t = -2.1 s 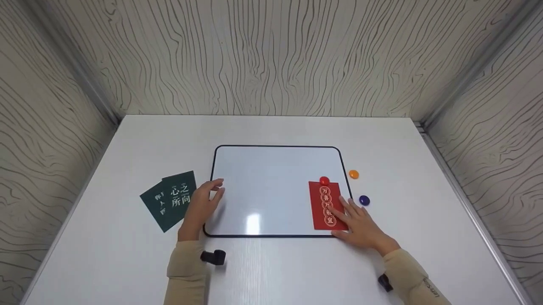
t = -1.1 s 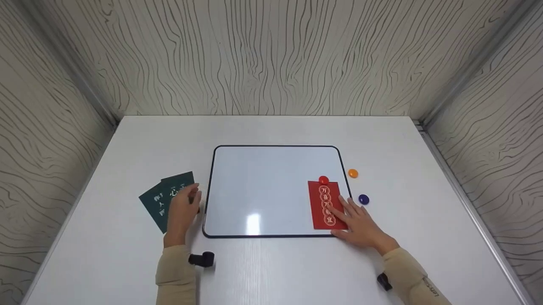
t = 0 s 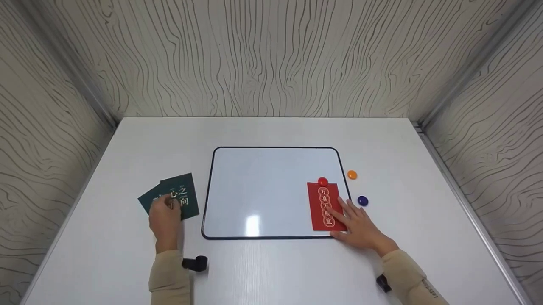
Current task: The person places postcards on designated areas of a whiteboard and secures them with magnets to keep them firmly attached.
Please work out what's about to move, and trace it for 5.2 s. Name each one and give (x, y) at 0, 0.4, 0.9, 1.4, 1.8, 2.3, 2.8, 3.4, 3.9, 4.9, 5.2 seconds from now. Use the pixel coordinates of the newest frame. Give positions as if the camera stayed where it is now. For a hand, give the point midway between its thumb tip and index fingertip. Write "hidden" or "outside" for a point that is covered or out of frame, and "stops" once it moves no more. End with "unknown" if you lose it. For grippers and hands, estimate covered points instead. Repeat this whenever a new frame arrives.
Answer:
dark green postcard with four large characters: (180, 197) (180, 197) (180, 197) (179, 197) (179, 197) (178, 196) (177, 196) (182, 191) (192, 191) (214, 188) (225, 189)
left hand: (180, 206) (171, 211) (172, 218) (172, 218) (173, 219) (170, 216) (172, 214) (178, 211) (187, 210) (209, 206) (219, 206)

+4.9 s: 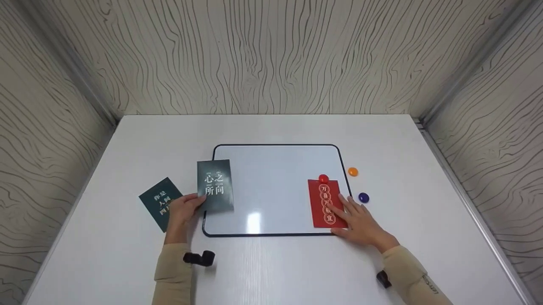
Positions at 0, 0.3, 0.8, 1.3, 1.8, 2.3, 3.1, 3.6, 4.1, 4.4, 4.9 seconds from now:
dark green postcard with four large characters: (215, 186) (226, 186) (238, 187) (248, 189) (255, 190) (263, 194) (272, 195) (279, 199) (284, 201) stops
left hand: (210, 203) (220, 204) (232, 204) (242, 206) (250, 206) (257, 208) (267, 211) (275, 213) (280, 215) stops

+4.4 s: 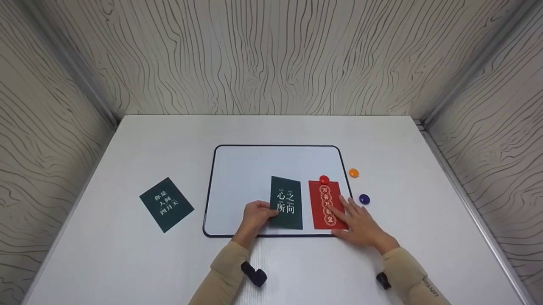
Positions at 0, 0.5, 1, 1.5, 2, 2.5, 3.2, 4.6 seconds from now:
left hand: (281, 217) (282, 219) (282, 221) (282, 222) (284, 223) (279, 218) (279, 216) (302, 229)

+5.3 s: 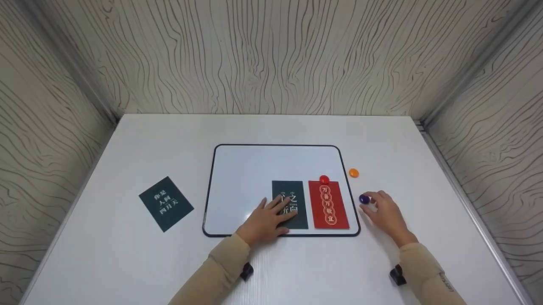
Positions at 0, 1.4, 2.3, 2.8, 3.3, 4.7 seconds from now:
blue round magnet: (365, 199) (365, 199) (364, 198) (363, 197) (360, 196) (339, 195)
right hand: (369, 208) (371, 206) (371, 206) (369, 205) (365, 204) (344, 203)

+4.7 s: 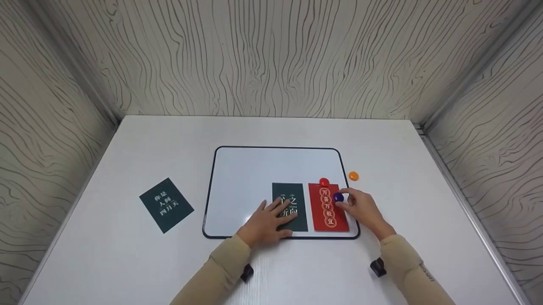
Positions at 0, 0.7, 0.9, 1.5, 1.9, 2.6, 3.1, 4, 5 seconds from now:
blue round magnet: (339, 197) (325, 196) (322, 195) (310, 191) (305, 191) (299, 189) (296, 188) (292, 183) (288, 181)
right hand: (344, 205) (331, 204) (327, 203) (316, 199) (311, 199) (304, 198) (302, 197) (298, 191) (293, 188)

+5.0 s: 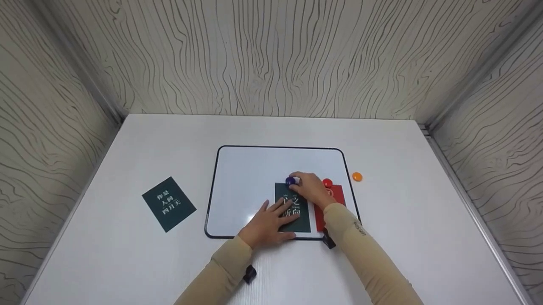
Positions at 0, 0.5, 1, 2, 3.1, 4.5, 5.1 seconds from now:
right hand: (296, 188) (296, 188) (296, 189) (301, 191) (311, 204) (334, 220) (339, 226)

